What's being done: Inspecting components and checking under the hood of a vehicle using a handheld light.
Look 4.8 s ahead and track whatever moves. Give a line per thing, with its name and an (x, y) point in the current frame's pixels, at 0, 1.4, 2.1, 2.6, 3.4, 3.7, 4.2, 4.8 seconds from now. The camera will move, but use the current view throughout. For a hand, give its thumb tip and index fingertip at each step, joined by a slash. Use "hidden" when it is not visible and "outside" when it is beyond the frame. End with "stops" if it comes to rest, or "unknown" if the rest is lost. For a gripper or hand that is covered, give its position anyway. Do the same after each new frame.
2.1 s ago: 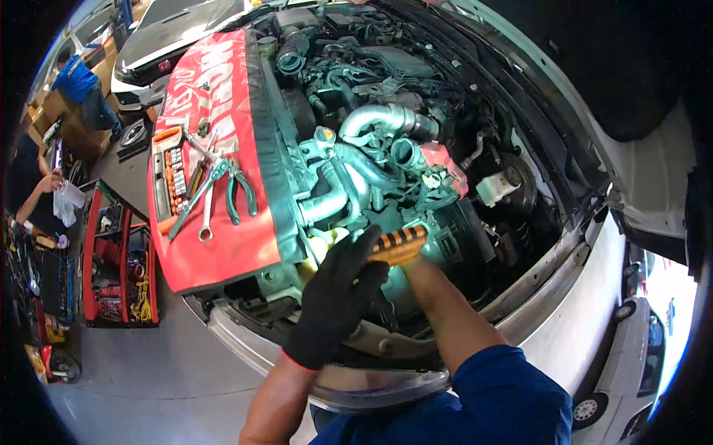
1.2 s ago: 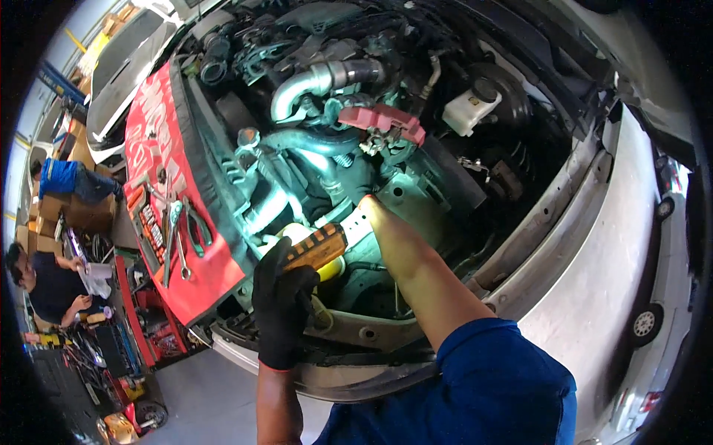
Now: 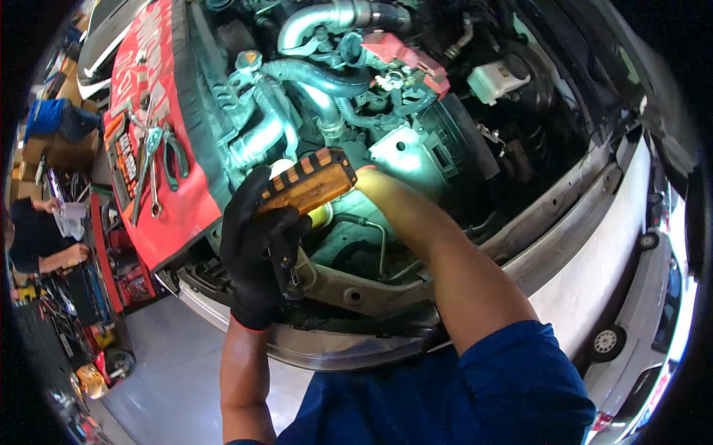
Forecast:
orange and black work light: (309, 184) (323, 94) (344, 93) (146, 226) (108, 279) (115, 212) (324, 72) (302, 82)
yellow and black utility knife: (141, 155) (141, 155) (141, 155) (141, 155) (162, 126) (177, 110) hidden hidden
left hand: (302, 225)/(292, 208) (314, 126)/(293, 89) (325, 113)/(321, 87) (165, 257)/(146, 260) (116, 307)/(90, 289) (124, 259)/(107, 254) (308, 93)/(298, 67) (295, 101)/(281, 71)
right hand: (326, 157)/(335, 156) (484, 165)/(471, 146) (450, 213)/(438, 195) (253, 208)/(245, 191) (119, 151)/(129, 140) (204, 156)/(205, 143) (416, 151)/(419, 150) (409, 138)/(411, 134)

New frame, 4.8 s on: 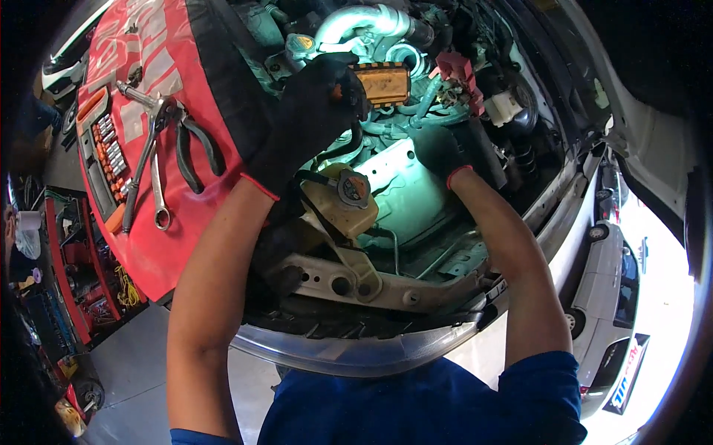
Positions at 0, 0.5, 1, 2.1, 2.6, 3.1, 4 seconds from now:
orange and black work light: (379, 85) (377, 85) (377, 86) (380, 88) (117, 117) (152, 164) (527, 152)
left hand: (359, 102)/(363, 68) (359, 104)/(355, 81) (354, 103)/(348, 91) (366, 110)/(359, 80) (131, 175)/(98, 166) (177, 217)/(153, 220) (372, 121)/(367, 119)
right hand: (415, 147)/(418, 143) (417, 143)/(420, 139) (411, 132)/(413, 131) (415, 181)/(406, 173) (252, 205)/(236, 190) (226, 140)/(216, 141) (537, 159)/(524, 130)

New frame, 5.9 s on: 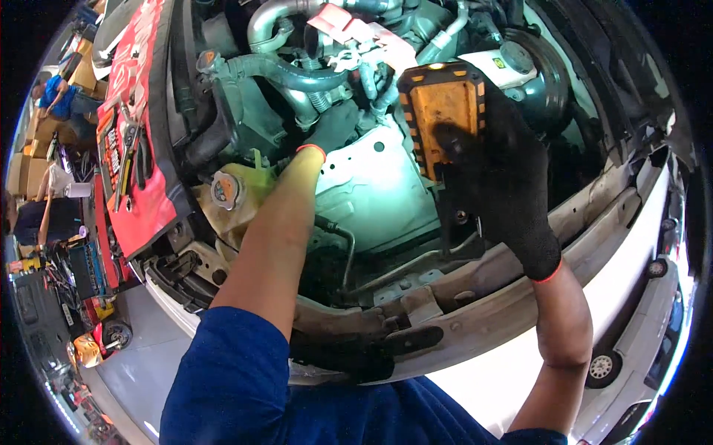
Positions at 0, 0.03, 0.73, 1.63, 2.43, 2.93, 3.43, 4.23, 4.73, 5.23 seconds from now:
orange and black work light: (443, 118) (446, 116) (468, 113) (459, 108) (439, 108) (442, 127) (437, 149) (455, 142) stops
battery cable with red terminal cover: (362, 38) (362, 38) (378, 37) (357, 86) (355, 50) (344, 59) (351, 61) (355, 98) stops
left hand: (356, 117)/(350, 117) (356, 117)/(351, 117) (365, 99)/(367, 102) (360, 89)/(369, 90) (383, 107)/(369, 97) (376, 98)/(364, 92) (375, 94)/(369, 81) (376, 121)/(380, 121) (371, 114)/(375, 121) (374, 114)/(380, 124)
right hand: (427, 155)/(456, 84) (430, 153)/(458, 84) (461, 130)/(480, 90) (460, 123)/(472, 72) (447, 129)/(452, 74) (444, 149)/(449, 95) (447, 160)/(446, 115) (463, 157)/(471, 125) (458, 155)/(455, 113) (461, 158)/(457, 115)

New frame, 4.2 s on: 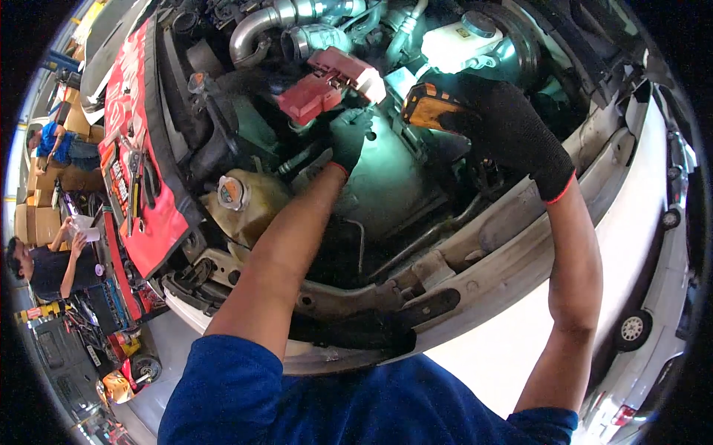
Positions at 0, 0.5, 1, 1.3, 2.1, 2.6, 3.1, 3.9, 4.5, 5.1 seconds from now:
orange and black work light: (435, 110) (433, 110) (431, 112) (432, 108) (435, 106) (436, 106) (436, 105) (434, 101) (433, 103) (447, 94)
battery cable with red terminal cover: (332, 85) (330, 83) (333, 86) (333, 87) (331, 89) (330, 90) (326, 90) (314, 86) (324, 56) (322, 48)
left hand: (365, 114)/(368, 114) (359, 109)/(364, 115) (362, 109)/(369, 117) (367, 110)/(364, 122) (358, 109)/(366, 106) (363, 114)/(367, 121) (366, 115)/(357, 116) (360, 110)/(355, 99) (364, 105)/(357, 111) (364, 89)/(356, 79)
right hand: (445, 123)/(445, 92) (439, 121)/(428, 83) (444, 124)/(431, 86) (443, 122)/(433, 82) (443, 120)/(429, 78) (445, 119)/(437, 79) (444, 118)/(435, 82) (439, 112)/(434, 74) (432, 115)/(426, 73) (459, 106)/(448, 78)

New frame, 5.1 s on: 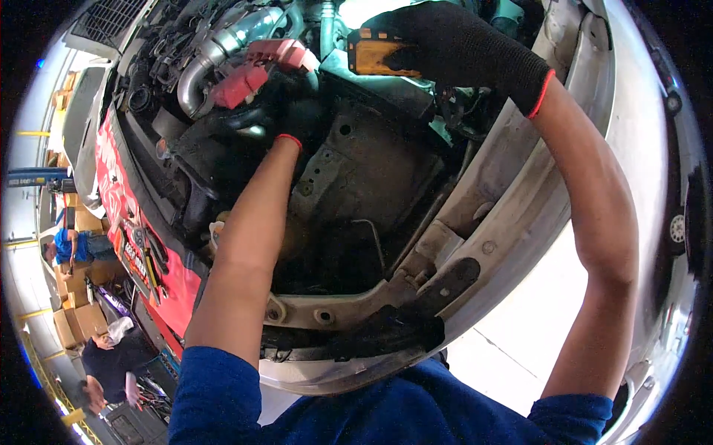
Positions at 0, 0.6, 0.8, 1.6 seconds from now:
orange and black work light: (381, 55) (372, 74) (390, 55) (369, 75)
left hand: (322, 89)/(311, 83) (332, 97)/(323, 91) (334, 91)/(324, 90) (319, 97)/(314, 97)
right hand: (399, 60)/(375, 38) (387, 81)/(359, 51) (401, 66)/(385, 53) (387, 83)/(363, 54)

